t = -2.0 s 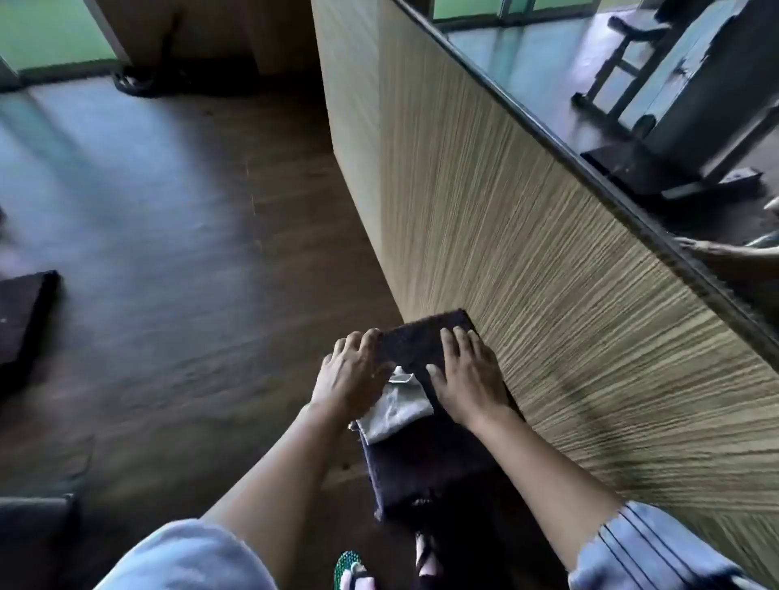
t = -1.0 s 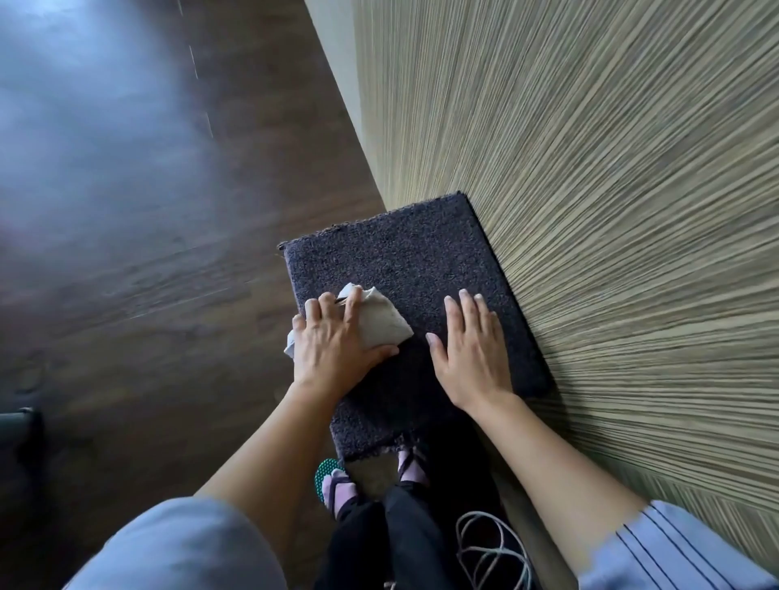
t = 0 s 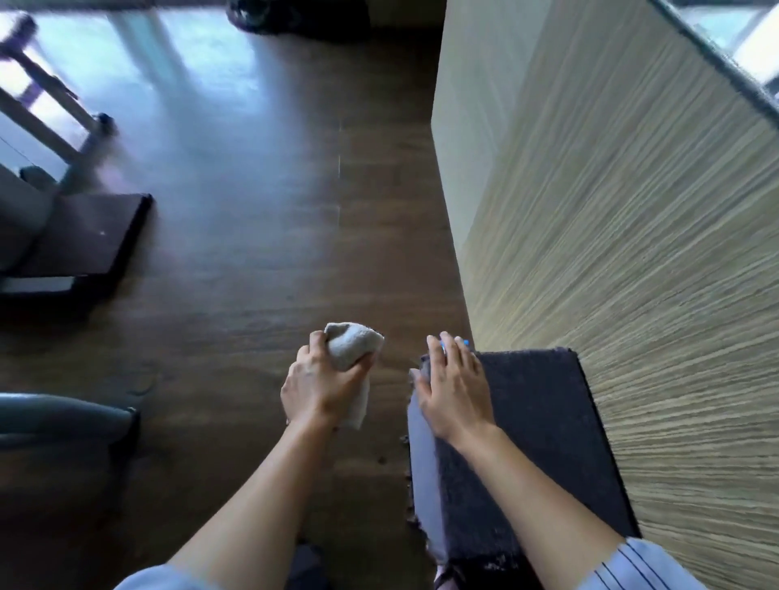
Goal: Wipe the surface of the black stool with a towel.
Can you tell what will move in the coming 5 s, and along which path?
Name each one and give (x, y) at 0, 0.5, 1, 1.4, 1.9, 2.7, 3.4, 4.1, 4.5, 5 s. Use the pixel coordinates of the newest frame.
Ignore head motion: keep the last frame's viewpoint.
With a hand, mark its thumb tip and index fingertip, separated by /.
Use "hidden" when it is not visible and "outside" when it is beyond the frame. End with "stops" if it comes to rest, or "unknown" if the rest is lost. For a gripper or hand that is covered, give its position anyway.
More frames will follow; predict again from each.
light grey towel: (351, 358) (203, 251) (234, 120) (230, 47) outside outside outside outside outside (2, 40)
left hand: (374, 349)/(334, 340) (205, 232)/(178, 222) (238, 92)/(217, 91) (232, 17)/(214, 21) outside outside outside outside outside outside
right hand: (415, 366)/(434, 338) (240, 244)/(274, 238) (263, 92)/(289, 100) (249, 22)/(272, 40) outside outside outside outside outside outside

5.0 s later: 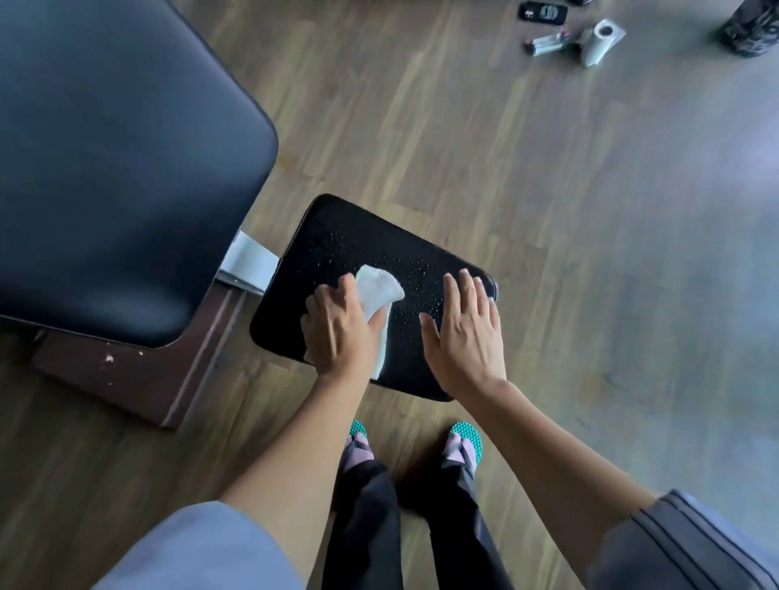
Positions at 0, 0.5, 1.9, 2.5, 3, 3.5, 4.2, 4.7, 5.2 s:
light grey towel: (375, 304) (358, 303) (327, 262) (342, 225) (326, 237) (305, 281) (387, 286) (376, 270) (398, 287)
left hand: (382, 313)/(347, 296) (390, 304)/(353, 254) (363, 263)/(363, 226) (366, 228)/(371, 192) (352, 232)/(353, 198) (333, 271)/(329, 240) (382, 250)/(380, 214) (324, 259)/(326, 225) (336, 259)/(327, 225)
right hand: (426, 310)/(452, 272) (416, 306)/(447, 274) (421, 307)/(448, 272) (421, 308)/(448, 274) (421, 310)/(449, 275) (425, 309)/(453, 275) (435, 303)/(462, 276) (344, 262)/(401, 234) (380, 289)/(429, 252)

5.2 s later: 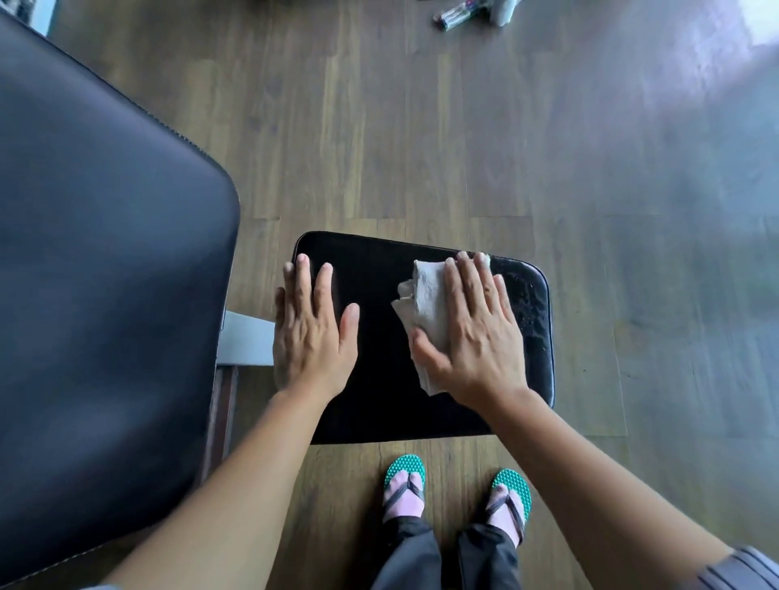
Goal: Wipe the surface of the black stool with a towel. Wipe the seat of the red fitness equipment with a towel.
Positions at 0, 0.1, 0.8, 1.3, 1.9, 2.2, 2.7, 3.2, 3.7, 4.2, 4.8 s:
light grey towel: (436, 314) (469, 286) (501, 285) (444, 380) (490, 381) (523, 321) (575, 347) outside hidden hidden hidden
left hand: (349, 305)/(322, 269) (349, 303)/(321, 268) (350, 303)/(321, 267) (350, 305)/(320, 266) (349, 305)/(321, 266) (352, 305)/(320, 267) (430, 312)/(411, 292) outside unknown
right hand: (417, 324)/(454, 261) (445, 284)/(496, 231) (478, 275)/(547, 243) (393, 375)/(469, 332) (443, 377)/(525, 336) (487, 298)/(564, 284) (559, 321)/(591, 326) outside unknown

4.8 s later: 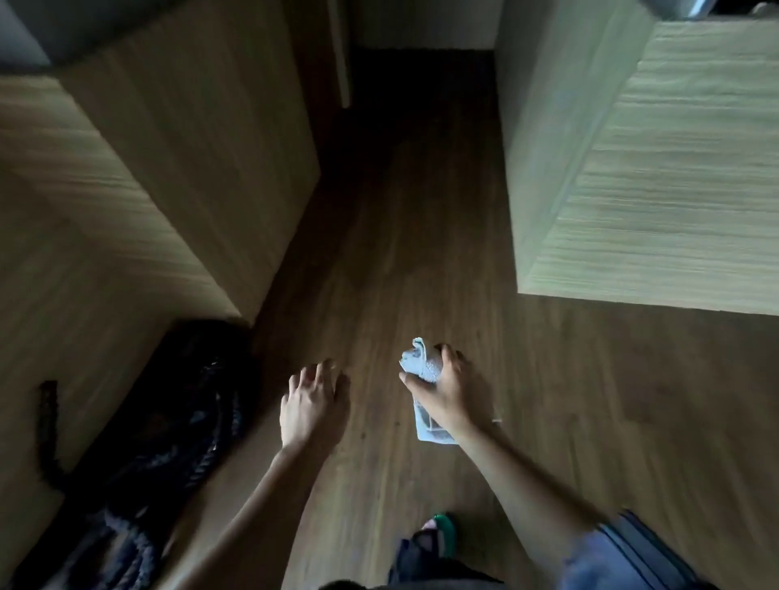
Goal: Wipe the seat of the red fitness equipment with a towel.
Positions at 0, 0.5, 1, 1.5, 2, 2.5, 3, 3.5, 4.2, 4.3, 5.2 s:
light grey towel: (426, 382) (632, 282) outside outside outside outside outside hidden hidden hidden hidden
left hand: (341, 375)/(337, 367) (579, 238)/(560, 244) outside outside outside outside outside unknown
right hand: (401, 373)/(431, 367) (626, 257)/(643, 266) outside outside outside outside outside unknown

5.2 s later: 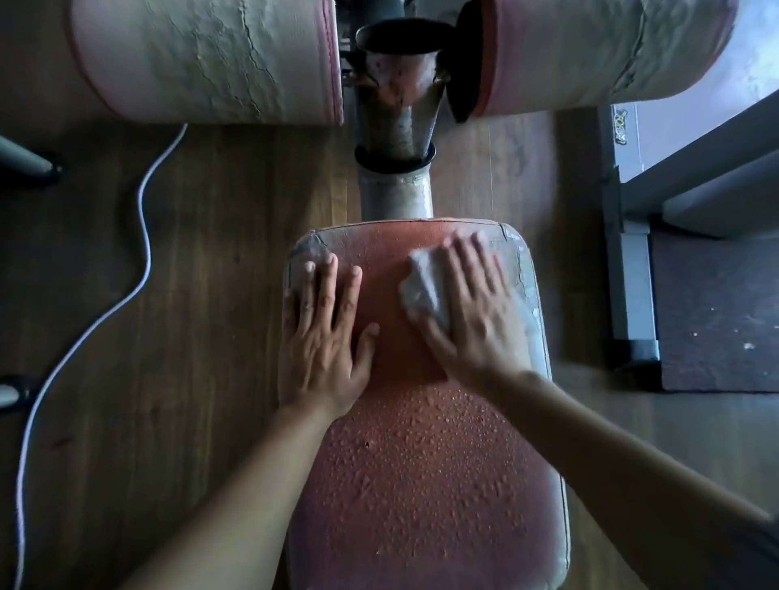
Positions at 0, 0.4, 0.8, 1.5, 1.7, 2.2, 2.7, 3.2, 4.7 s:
light grey towel: (444, 292) (442, 263) (420, 291) (394, 260) (369, 320) (335, 320) (351, 372) (355, 518) (419, 519)
left hand: (372, 322)/(352, 270) (360, 325)/(324, 276) (362, 303)/(333, 262) (424, 241)/(389, 195) (404, 319)/(386, 260) (350, 292)/(308, 251) (371, 350)/(328, 306) (410, 514)/(386, 449) (423, 485)/(414, 418)
right hand: (421, 302)/(452, 243) (407, 250)/(453, 205) (486, 271)/(517, 225) (493, 303)/(511, 256) (475, 316)/(490, 264) (473, 345)/(488, 290) (480, 426)/(493, 369) (474, 487)/(493, 424) (500, 494)/(519, 430)

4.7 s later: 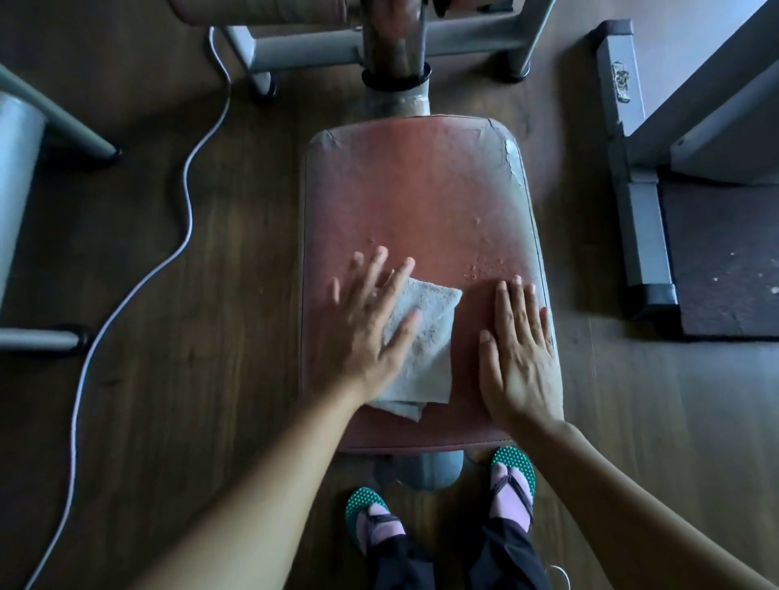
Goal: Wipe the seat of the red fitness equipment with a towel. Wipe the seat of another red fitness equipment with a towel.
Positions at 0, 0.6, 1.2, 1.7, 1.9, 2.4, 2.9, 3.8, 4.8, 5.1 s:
light grey towel: (414, 344) (407, 325) (479, 283) (478, 345) (467, 355) (507, 361) (514, 322) (435, 420) hidden hidden
left hand: (416, 306)/(409, 258) (334, 293)/(325, 256) (354, 292)/(327, 253) (354, 308)/(326, 263) (342, 357)/(322, 309) (340, 370)/(319, 321) (397, 322)/(369, 279) (197, 459)/(175, 392) unknown
right hand: (489, 329)/(508, 282) (374, 319)/(403, 257) (448, 283)/(473, 226) (442, 348)/(466, 287) (426, 357)/(464, 298) (479, 357)/(521, 306) (483, 296)/(548, 268) (343, 405)/(406, 316) unknown

